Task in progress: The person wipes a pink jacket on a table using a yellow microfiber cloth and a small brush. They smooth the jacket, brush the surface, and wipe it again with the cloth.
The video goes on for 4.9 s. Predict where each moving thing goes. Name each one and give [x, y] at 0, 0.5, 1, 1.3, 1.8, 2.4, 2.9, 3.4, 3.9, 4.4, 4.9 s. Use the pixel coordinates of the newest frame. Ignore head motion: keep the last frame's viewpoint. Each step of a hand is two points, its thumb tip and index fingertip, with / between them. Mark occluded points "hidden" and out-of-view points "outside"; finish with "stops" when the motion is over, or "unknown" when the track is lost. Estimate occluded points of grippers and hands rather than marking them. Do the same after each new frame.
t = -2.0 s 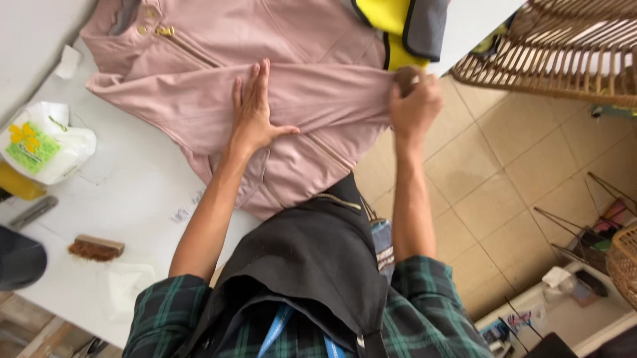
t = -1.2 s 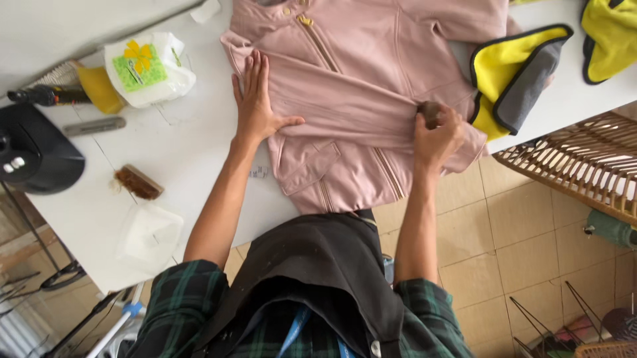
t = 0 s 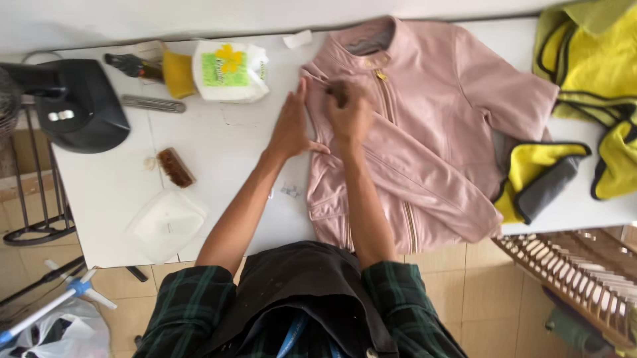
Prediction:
small wooden brush with black bristles: [338, 94] [293, 116] [166, 243] [164, 238] [144, 239] [326, 147] [333, 103] [341, 110] [400, 150] [438, 177] [426, 178]
pink leather jacket: [408, 139] [392, 155] [392, 155] [392, 155] [392, 155] [392, 155] [401, 156] [406, 149] [413, 150] [415, 152] [414, 160]
left hand: [333, 159]/[308, 74] [317, 155]/[280, 101] [234, 231]/[232, 223] [227, 239]/[223, 227] [233, 233]/[225, 217] [297, 216]/[273, 162] [332, 166]/[310, 78] [333, 157]/[312, 73] [356, 160]/[356, 102] [388, 181]/[388, 147] [412, 208]/[426, 162]
right hand: [326, 92]/[343, 79] [291, 107]/[304, 94] [172, 257]/[158, 237] [176, 244]/[157, 238] [149, 252]/[136, 234] [319, 144]/[341, 126] [314, 100]/[338, 92] [323, 108]/[342, 99] [386, 152]/[398, 146] [428, 178]/[442, 170] [415, 181]/[431, 166]

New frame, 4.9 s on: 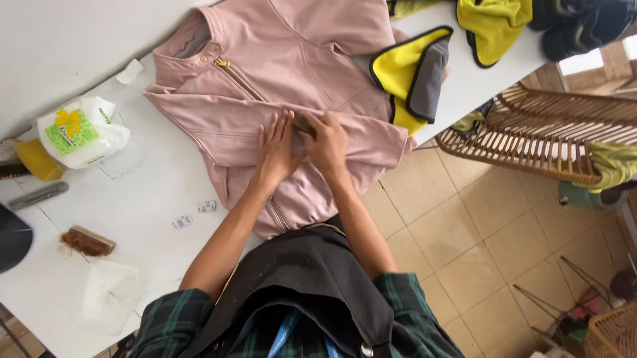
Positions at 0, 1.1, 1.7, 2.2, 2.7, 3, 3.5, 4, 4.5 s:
small wooden brush with black bristles: [304, 124] [399, 133] [368, 141] [421, 149] [385, 152] [439, 160] [157, 248] [206, 253] [123, 268]
left hand: [312, 158]/[295, 111] [346, 151]/[334, 109] [347, 157]/[332, 109] [342, 144]/[335, 108] [338, 138]/[336, 106] [316, 145]/[319, 115] [191, 246]/[182, 233] [256, 266]/[255, 250] [207, 256]/[204, 251]
right hand: [297, 133]/[299, 111] [392, 140]/[398, 121] [360, 149]/[362, 129] [412, 154]/[420, 140] [388, 151]/[381, 144] [428, 160]/[445, 148] [156, 256]/[146, 233] [210, 261]/[198, 251] [130, 275]/[114, 264]

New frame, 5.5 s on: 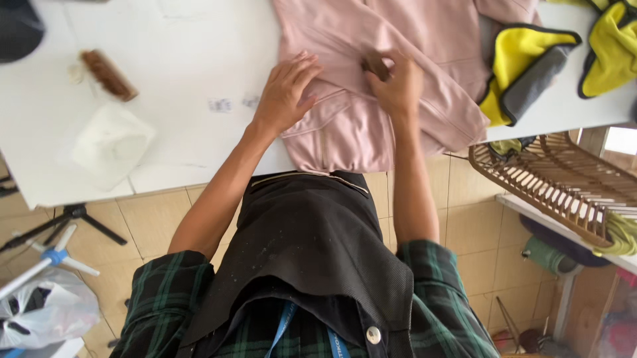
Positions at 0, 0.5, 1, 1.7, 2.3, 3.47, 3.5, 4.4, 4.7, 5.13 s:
small wooden brush with black bristles: [376, 66] [424, 117] [448, 142] [410, 111] [448, 136] [499, 127] [503, 133] [500, 123] [483, 119] [496, 123]
pink leather jacket: [378, 65] [381, 87] [375, 95] [385, 92] [379, 91] [382, 57] [384, 55] [400, 57] stops
left hand: [321, 98]/[326, 68] [381, 82]/[394, 50] [381, 78]/[390, 52] [416, 105]/[409, 102] [409, 121]/[435, 84] [442, 145]/[471, 83] [440, 145]/[471, 82] [466, 150]/[483, 65] [469, 148]/[486, 66] [468, 149]/[490, 65]
right hand: [368, 79]/[374, 60] [421, 128]/[422, 109] [441, 149]/[439, 138] [408, 121]/[409, 102] [441, 146]/[455, 133] [484, 129]/[499, 128] [488, 134]/[505, 134] [492, 124]/[501, 128] [472, 122]/[481, 128] [486, 122]/[494, 116]

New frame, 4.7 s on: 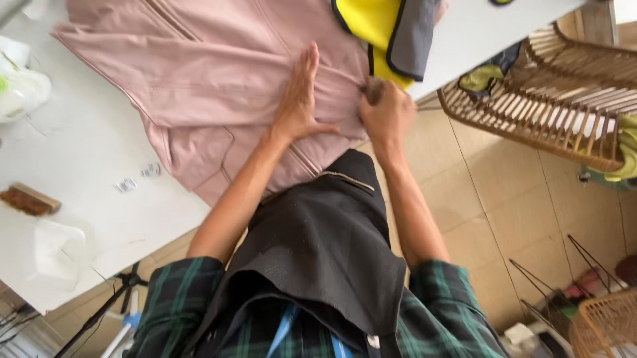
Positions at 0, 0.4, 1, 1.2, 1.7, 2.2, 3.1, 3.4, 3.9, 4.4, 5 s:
small wooden brush with black bristles: [374, 91] [384, 93] [374, 76] [358, 89] [366, 91] [337, 75] [105, 58] [100, 45] [78, 42] [206, 52] [328, 81]
pink leather jacket: [234, 75] [234, 76] [227, 72] [226, 72] [238, 73] [231, 74] [189, 50] [170, 50] [171, 54] [176, 52] [206, 56]
left hand: [354, 136]/[321, 47] [354, 137]/[322, 45] [354, 134]/[325, 45] [346, 139]/[323, 47] [282, 106]/[211, 40] [267, 115]/[201, 42] [154, 112]/[51, 30] [141, 117]/[39, 28] [140, 116]/[27, 30] [142, 116]/[38, 32] [150, 110]/[36, 21]
right hand: [364, 99]/[377, 101] [373, 96]/[378, 85] [366, 77]/[365, 72] [351, 99]/[352, 89] [361, 101]/[361, 84] [329, 83]/[337, 74] [87, 66]/[96, 37] [87, 58]/[99, 35] [68, 52]/[80, 37] [188, 59]/[202, 43] [321, 80]/[332, 82]

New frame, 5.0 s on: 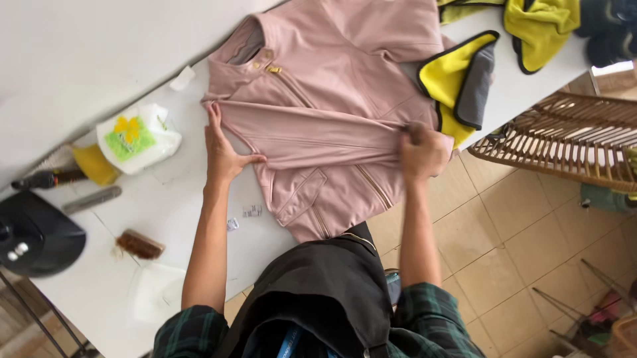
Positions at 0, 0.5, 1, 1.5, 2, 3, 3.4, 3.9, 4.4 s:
small wooden brush with black bristles: [414, 134] [451, 143] [355, 149] [448, 172] [401, 165] [368, 160] [434, 167] [446, 139] [462, 129]
pink leather jacket: [328, 119] [340, 125] [334, 137] [344, 129] [360, 127] [363, 132] [365, 129] [364, 123] [368, 118]
left hand: [275, 163]/[207, 99] [284, 163]/[224, 99] [293, 187]/[240, 129] [387, 177]/[392, 142] [390, 161]/[396, 137] [396, 140]/[393, 133] [413, 141]/[410, 134] [435, 162]/[435, 124] [437, 162]/[412, 112]
right hand: [408, 134]/[418, 135] [440, 143]/[460, 136] [346, 155]/[354, 145] [437, 170]/[460, 161] [398, 174]/[402, 164] [373, 173]/[366, 163] [428, 176]/[436, 158] [443, 148]/[452, 135] [459, 138]/[466, 125]

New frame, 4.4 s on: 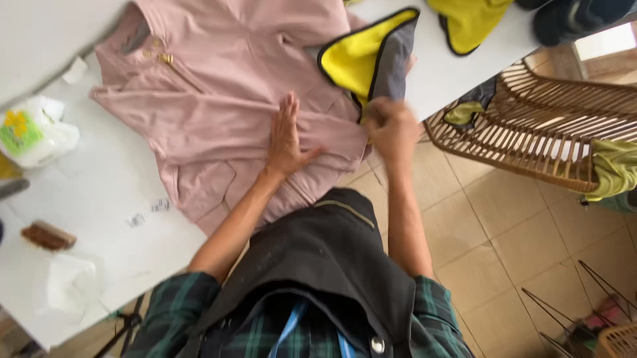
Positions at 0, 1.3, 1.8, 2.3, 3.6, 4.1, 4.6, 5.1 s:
small wooden brush with black bristles: [374, 113] [416, 95] stops
yellow and grey microfiber cloth: [370, 62] [307, 126] [169, 154] [167, 135] [169, 129] [202, 131] [232, 151] [262, 140]
pink leather jacket: [244, 104] [212, 117] [214, 132] [182, 133] [205, 128] [212, 130] [213, 131] [211, 125]
left hand: [335, 152]/[300, 96] [205, 148]/[200, 144] [184, 184]/[134, 169] [143, 180]/[123, 158] [123, 139]/[100, 106] [127, 134]/[103, 103] [166, 139]/[151, 106] [175, 139]/[149, 107]
right hand: [366, 124]/[373, 109] [302, 100]/[310, 84] [151, 173]/[126, 172] [119, 124]/[124, 124] [105, 144]/[102, 109] [139, 137]/[143, 99] [178, 166]/[165, 144] [212, 133]/[224, 100]

